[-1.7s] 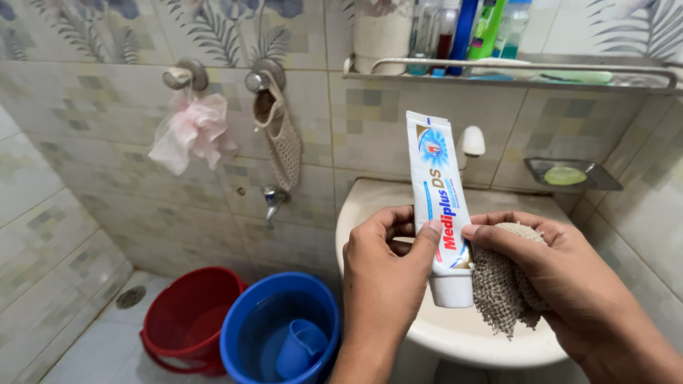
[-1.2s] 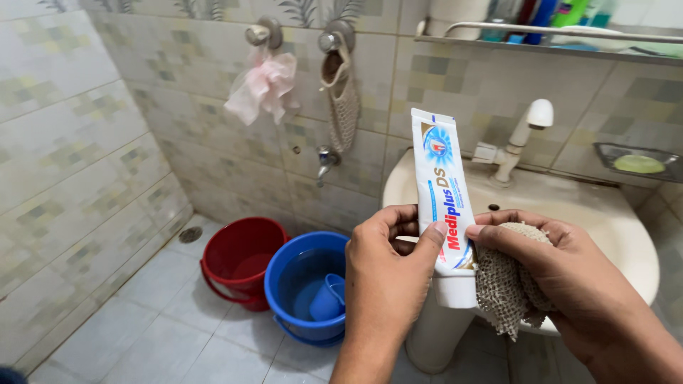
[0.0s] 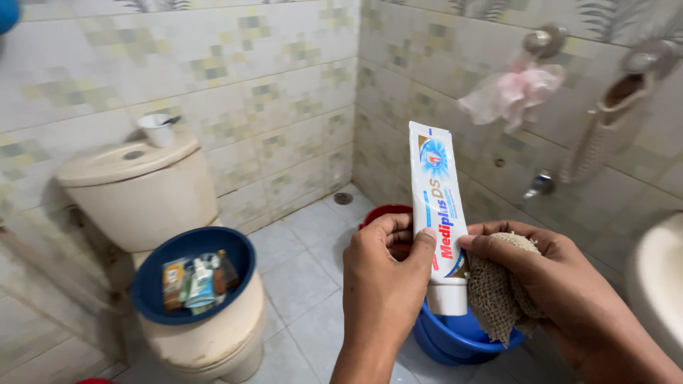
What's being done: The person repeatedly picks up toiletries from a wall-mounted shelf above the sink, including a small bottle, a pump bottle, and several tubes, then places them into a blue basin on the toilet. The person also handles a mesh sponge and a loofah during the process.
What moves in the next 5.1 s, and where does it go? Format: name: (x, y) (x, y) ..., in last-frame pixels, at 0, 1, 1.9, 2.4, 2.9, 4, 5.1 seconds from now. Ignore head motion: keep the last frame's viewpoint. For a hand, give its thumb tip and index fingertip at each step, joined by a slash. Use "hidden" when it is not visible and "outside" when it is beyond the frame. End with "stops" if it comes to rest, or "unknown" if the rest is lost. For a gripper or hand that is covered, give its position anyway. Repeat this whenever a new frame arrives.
white Mediplus toothpaste tube: (439, 218) (183, 210) (144, 243) (182, 265) (203, 288) (212, 299) (176, 283)
beige mesh sponge: (502, 288) (252, 248) (176, 260) (208, 278) (227, 297) (235, 316) (214, 289)
left hand: (431, 228)/(429, 228) (144, 227)/(162, 226) (130, 255)/(136, 253) (174, 279)/(175, 273) (199, 300)/(199, 296) (208, 313)/(209, 312) (188, 292)/(193, 291)
right hand: (472, 238)/(464, 241) (217, 219)/(230, 225) (152, 242)/(162, 254) (190, 265)/(200, 272) (210, 287)/(219, 292) (218, 310)/(225, 312) (204, 274)/(207, 282)

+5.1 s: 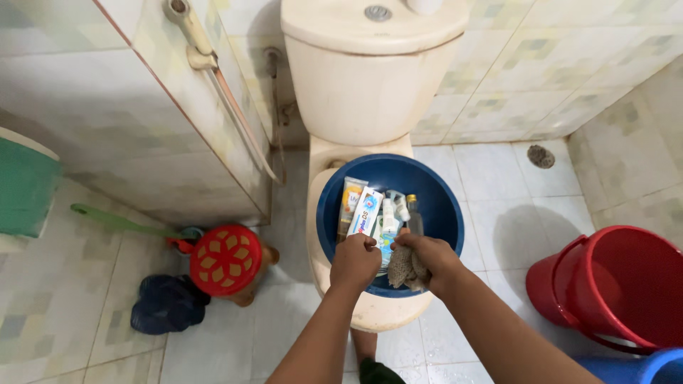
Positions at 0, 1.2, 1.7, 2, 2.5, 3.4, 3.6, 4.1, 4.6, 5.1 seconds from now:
beige mesh sponge: (407, 266) outside outside outside outside hidden hidden hidden hidden hidden
left hand: (372, 250)/(373, 245) (522, 368)/(511, 333) outside outside unknown
right hand: (401, 239)/(395, 246) (596, 364)/(556, 358) outside outside unknown

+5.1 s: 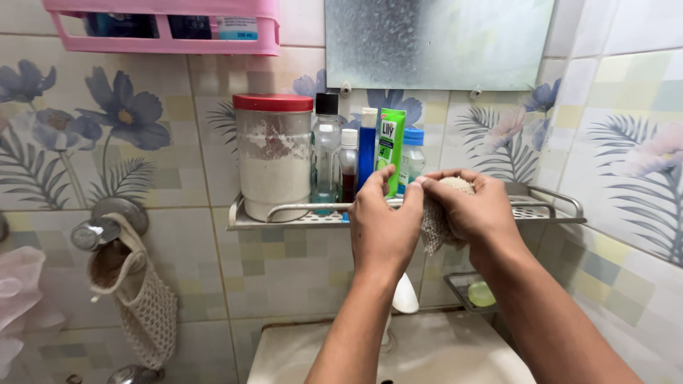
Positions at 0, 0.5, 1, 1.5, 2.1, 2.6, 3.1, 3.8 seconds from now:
beige mesh sponge: (441, 215) (429, 158) (422, 153) (431, 157) (463, 171) (486, 264) (506, 366) outside
green Lily face wash tube: (388, 151) (392, 142) (393, 140) (406, 129) (423, 143) (442, 233) (455, 301) outside
left hand: (413, 180)/(387, 168) (401, 140)/(386, 134) (398, 143)/(389, 139) (397, 138)/(382, 128) (390, 148)/(396, 153) (412, 236)/(427, 244) (430, 307)/(444, 309) outside
right hand: (426, 182)/(426, 183) (399, 150)/(418, 146) (399, 150)/(415, 141) (413, 130)/(426, 124) (440, 132)/(441, 132) (467, 222)/(463, 217) (482, 304)/(474, 306) outside

